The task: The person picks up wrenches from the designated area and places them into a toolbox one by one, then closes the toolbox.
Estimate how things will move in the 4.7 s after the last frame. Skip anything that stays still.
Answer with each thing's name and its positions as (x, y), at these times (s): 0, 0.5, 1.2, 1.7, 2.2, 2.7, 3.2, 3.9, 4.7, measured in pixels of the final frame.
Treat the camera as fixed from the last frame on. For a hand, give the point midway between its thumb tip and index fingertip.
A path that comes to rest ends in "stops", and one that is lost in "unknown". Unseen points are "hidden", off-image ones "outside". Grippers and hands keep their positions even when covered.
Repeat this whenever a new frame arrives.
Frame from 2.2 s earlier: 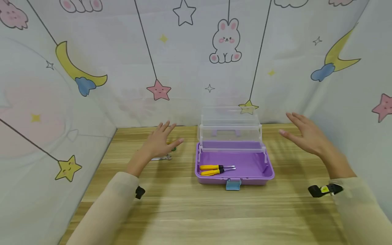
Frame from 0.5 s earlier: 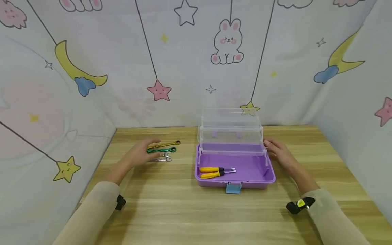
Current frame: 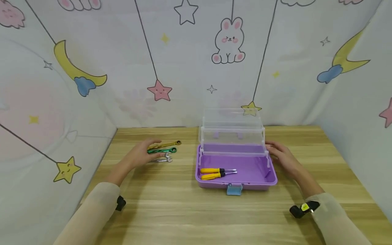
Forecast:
small silver open-end wrench: (158, 161) (158, 161) (158, 161) (158, 161) (158, 162) (159, 163) (161, 162) (163, 158) (167, 153)
left hand: (160, 147) (160, 148) (157, 153) (155, 160) (156, 161) (156, 161) (157, 161) (159, 159) (166, 153)
right hand: (261, 143) (260, 147) (260, 147) (259, 147) (259, 147) (260, 145) (260, 148) (260, 151) (261, 151)

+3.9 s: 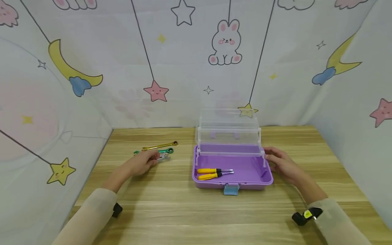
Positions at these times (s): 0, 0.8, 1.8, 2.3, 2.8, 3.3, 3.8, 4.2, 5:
small silver open-end wrench: (159, 159) (164, 154) (188, 137) (201, 137) (217, 139) (224, 143) (228, 145) (230, 148) (229, 151)
left hand: (156, 160) (163, 154) (185, 139) (198, 139) (212, 141) (220, 143) (224, 146) (226, 148) (225, 149)

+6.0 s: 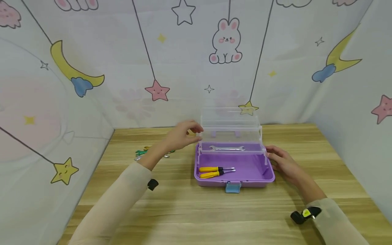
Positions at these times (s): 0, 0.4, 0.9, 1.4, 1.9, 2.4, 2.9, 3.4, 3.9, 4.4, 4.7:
large silver open-end wrench: (152, 157) (152, 157) (152, 157) (152, 157) (157, 156) (159, 155) (160, 156) (158, 156) (160, 155) (161, 152) (161, 151)
left hand: (199, 136) (182, 138) (163, 145) (157, 154) (156, 156) (157, 155) (157, 155) (157, 156) (156, 155) (158, 152) (157, 152)

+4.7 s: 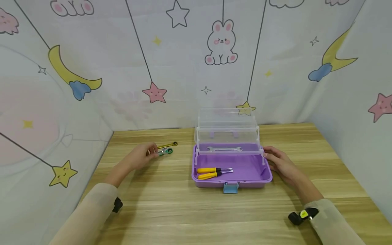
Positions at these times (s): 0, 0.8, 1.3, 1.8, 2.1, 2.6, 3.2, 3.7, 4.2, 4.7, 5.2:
large silver open-end wrench: (157, 152) (166, 147) (169, 144) (182, 138) (191, 137) (207, 137) (220, 138) (227, 142) (226, 145) stops
left hand: (155, 153) (166, 148) (170, 146) (181, 140) (189, 139) (204, 139) (217, 140) (224, 143) (225, 146) stops

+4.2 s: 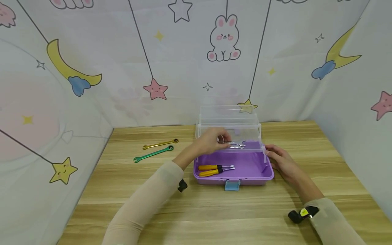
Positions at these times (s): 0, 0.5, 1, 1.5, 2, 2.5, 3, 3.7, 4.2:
left hand: (226, 144) (227, 145) (227, 144) (225, 144) (223, 138) (198, 131) (177, 133) (160, 142) (156, 148)

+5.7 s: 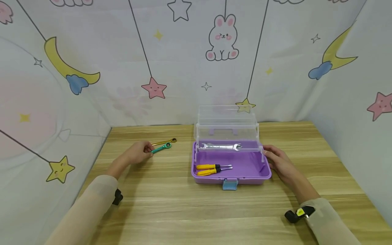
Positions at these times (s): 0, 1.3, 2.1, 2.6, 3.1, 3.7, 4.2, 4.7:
green ratchet wrench: (155, 150) (163, 148) (172, 143) (186, 139) (195, 136) (210, 135) (218, 136) (226, 143)
left hand: (151, 152) (157, 147) (166, 143) (175, 141) (188, 138) (202, 137) (211, 137) (219, 144)

